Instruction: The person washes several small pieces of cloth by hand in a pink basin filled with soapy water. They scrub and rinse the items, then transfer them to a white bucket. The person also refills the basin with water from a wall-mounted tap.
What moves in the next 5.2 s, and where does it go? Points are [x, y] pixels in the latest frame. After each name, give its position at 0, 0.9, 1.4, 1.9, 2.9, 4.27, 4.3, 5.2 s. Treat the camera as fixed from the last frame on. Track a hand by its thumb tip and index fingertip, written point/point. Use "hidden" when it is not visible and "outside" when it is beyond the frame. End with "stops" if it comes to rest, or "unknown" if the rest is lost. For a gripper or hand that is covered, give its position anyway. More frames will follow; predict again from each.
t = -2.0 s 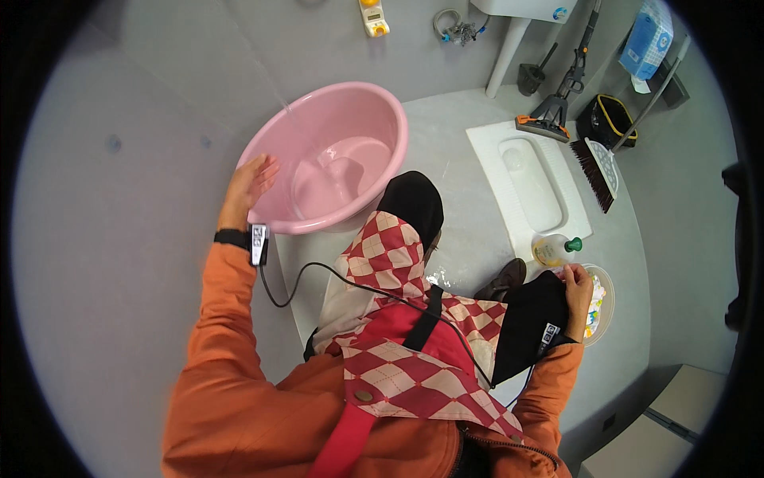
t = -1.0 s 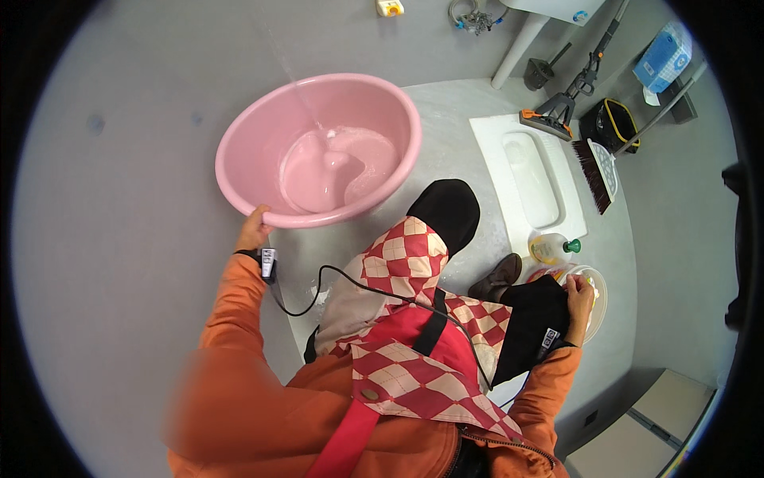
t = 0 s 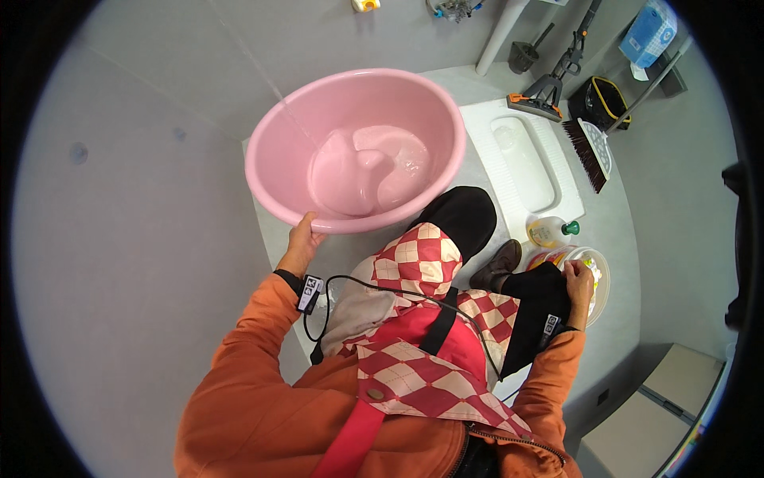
pink plastic basin: [356, 152] [325, 163] [357, 141] [325, 159] [300, 195] [287, 154] [286, 156] [332, 138]
left hand: [315, 213]/[316, 212] [277, 224]/[278, 227] [289, 195]/[295, 196] [226, 174]/[230, 169] [193, 207]/[196, 198] [211, 170]/[208, 165] [211, 170]/[208, 165] [388, 105]/[375, 104]
right hand: [568, 262]/[569, 265] [565, 259]/[566, 262] [565, 261]/[566, 263] [564, 260]/[566, 262] [563, 261]/[565, 264] [563, 265]/[566, 268] [563, 265]/[566, 268] [522, 247]/[523, 243]

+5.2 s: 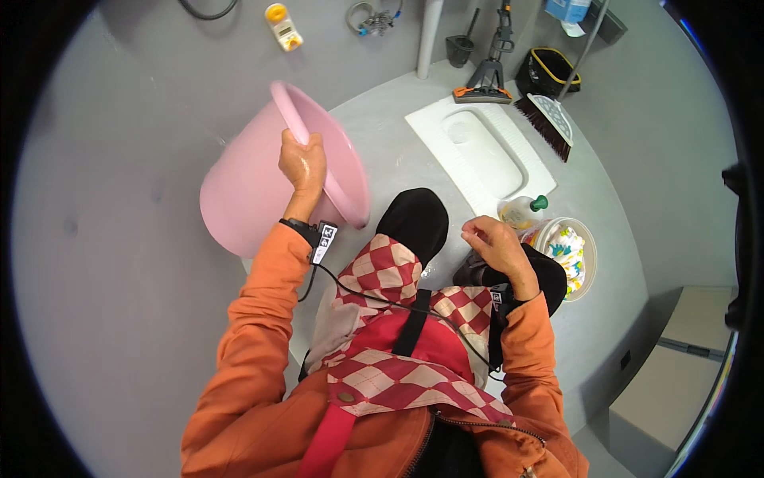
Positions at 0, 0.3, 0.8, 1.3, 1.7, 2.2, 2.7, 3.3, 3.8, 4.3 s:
pink plastic basin: [277, 177] [304, 149] [361, 101] [376, 91] [390, 79] [360, 88] [290, 145] [257, 196] [265, 190] [263, 204]
left hand: [314, 136]/[303, 139] [365, 110]/[351, 109] [422, 90]/[409, 85] [435, 96]/[423, 90] [470, 124]/[469, 119] [454, 122]/[445, 112] [280, 133]/[269, 134] [183, 267]/[185, 259] [216, 258]/[225, 257] [239, 262]/[245, 261]
right hand: [476, 234]/[477, 229] [512, 227]/[510, 229] [457, 187]/[466, 168] [384, 133]/[391, 127] [428, 138]/[427, 138] [411, 142]/[409, 137] [362, 207]/[360, 183] [487, 189]/[481, 188] [477, 233]/[471, 233] [478, 232]/[471, 232]

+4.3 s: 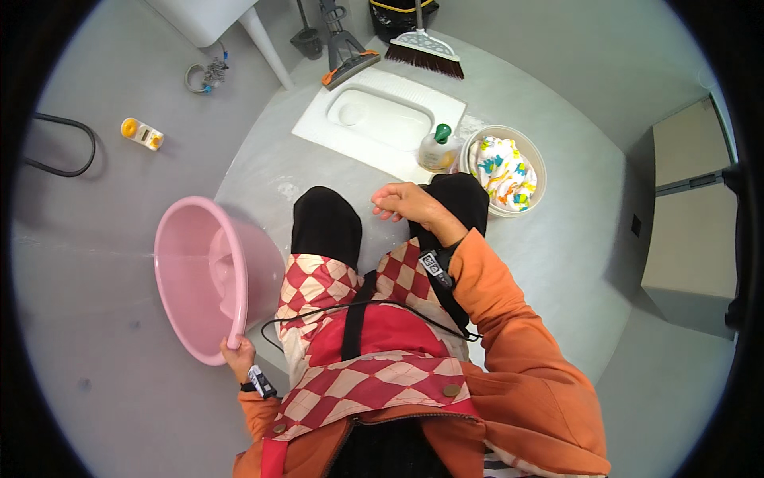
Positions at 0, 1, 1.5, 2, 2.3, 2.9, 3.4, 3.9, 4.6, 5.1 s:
white bucket with red label: [503, 170] [503, 170] [503, 170] [503, 170] [503, 170] [503, 170] [503, 170] [488, 179] [502, 264] [502, 264]
white cloth with colorful print: [504, 172] [504, 172] [500, 174] [570, 99] outside [142, 230] [207, 287] stops
green and olive patterned cloth: hidden hidden hidden [481, 173] [481, 173] [481, 173] [481, 173] [481, 173] [481, 173] [490, 247]
left hand: [222, 335]/[228, 331] [214, 309]/[226, 305] [231, 277]/[241, 278] [228, 225]/[235, 226] [252, 168]/[245, 130] [112, 240]/[107, 237] [163, 231]/[169, 227] [288, 207]/[290, 215] [270, 215]/[272, 220] [285, 210]/[286, 216]
right hand: [377, 201]/[375, 203] [523, 168]/[521, 169] [498, 195]/[510, 191] [608, 77]/[606, 65] unknown

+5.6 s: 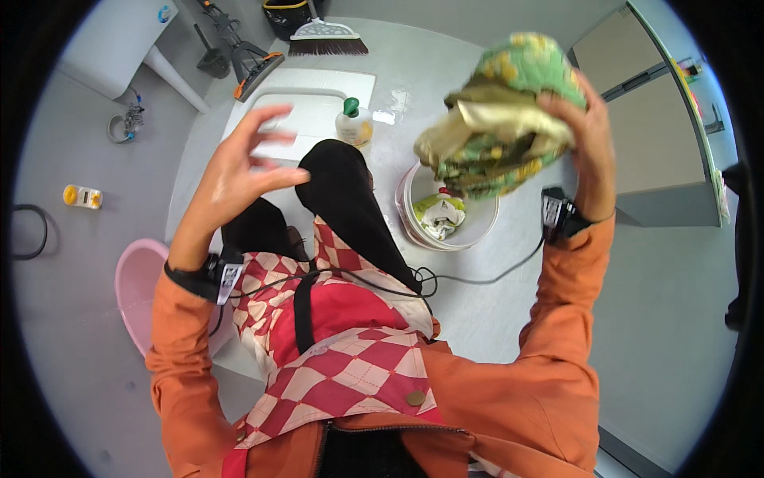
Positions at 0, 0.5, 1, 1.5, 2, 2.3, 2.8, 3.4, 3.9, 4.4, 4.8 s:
white bucket with red label: [449, 206] [449, 206] [449, 206] [449, 206] [449, 206] [449, 206] [449, 206] [449, 206] [449, 206] [455, 224] [476, 201]
green and olive patterned cloth: [504, 117] [100, 222] [169, 286] stops
white cloth with lime trim and red patch: [441, 214] [441, 214] [441, 214] [441, 214] [435, 233] [442, 228] [491, 157] [140, 199] [150, 262] stops
left hand: [299, 173]/[288, 113] [70, 224]/[43, 213] [124, 281]/[111, 276] [207, 207]/[208, 200] [203, 221]/[204, 221] [197, 224]/[199, 220] [160, 267]/[164, 260] [217, 321]/[218, 310] [206, 296]/[210, 287] [198, 241]/[205, 237] [199, 267]/[205, 261]

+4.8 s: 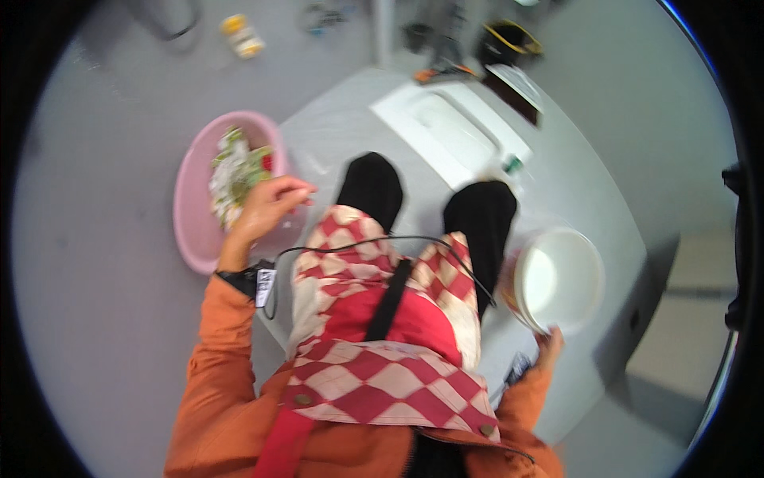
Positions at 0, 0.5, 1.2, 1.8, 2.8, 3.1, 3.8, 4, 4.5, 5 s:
white bucket with red label: [554, 281] [509, 5] [190, 122] [214, 75] [502, 51] [505, 21] [457, 65] [400, 101] [374, 112] [374, 112]
left hand: [302, 193]/[309, 192] [251, 227]/[259, 225] [211, 265]/[218, 259] [212, 255]/[221, 251] [257, 210]/[264, 210] [265, 203]/[272, 202] [265, 220]/[271, 220] [261, 226]/[266, 227] [252, 235]/[252, 232] [223, 197]/[227, 199]
right hand: [556, 325]/[551, 325] [645, 108]/[631, 106] [196, 110]/[209, 114] [240, 57]/[250, 62] [496, 61]/[518, 57] [497, 77]/[504, 56] [499, 59]/[504, 73] [446, 102]/[446, 109] [409, 130]/[418, 140] [440, 146]/[438, 150]

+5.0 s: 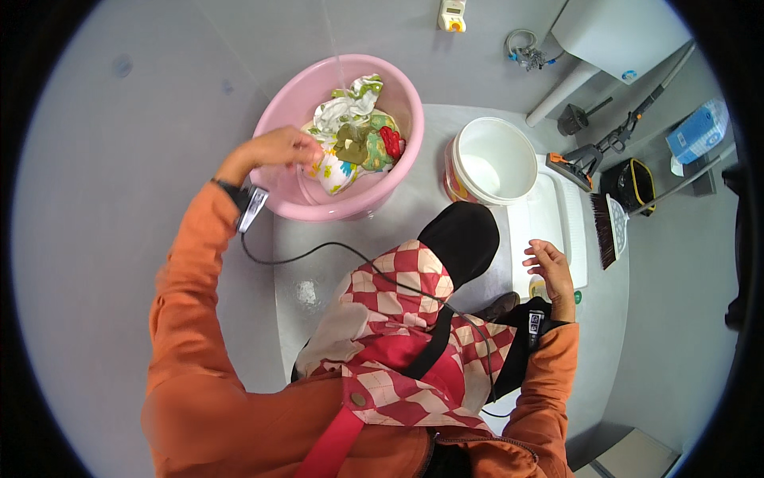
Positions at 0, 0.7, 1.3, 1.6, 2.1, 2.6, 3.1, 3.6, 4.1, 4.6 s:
green and olive patterned cloth: [365, 143] [374, 147] [364, 139] [338, 107] [308, 69] [322, 119] [341, 147] [342, 126] [294, 45] [293, 89]
left hand: [320, 158]/[320, 161] [360, 167]/[363, 148] [354, 149]/[348, 150] [314, 76]/[314, 86] outside [299, 67]/[302, 72] [315, 170]/[306, 162] [293, 105]/[299, 114] outside [233, 98]/[240, 115]
right hand: [537, 244]/[530, 243] [543, 273]/[535, 272] [547, 282]/[539, 280] [545, 268]/[536, 267] [545, 265]/[537, 262] [535, 258]/[529, 255] [523, 258]/[515, 257] [508, 237]/[504, 242] [370, 99]/[364, 70] [365, 41]/[356, 46]

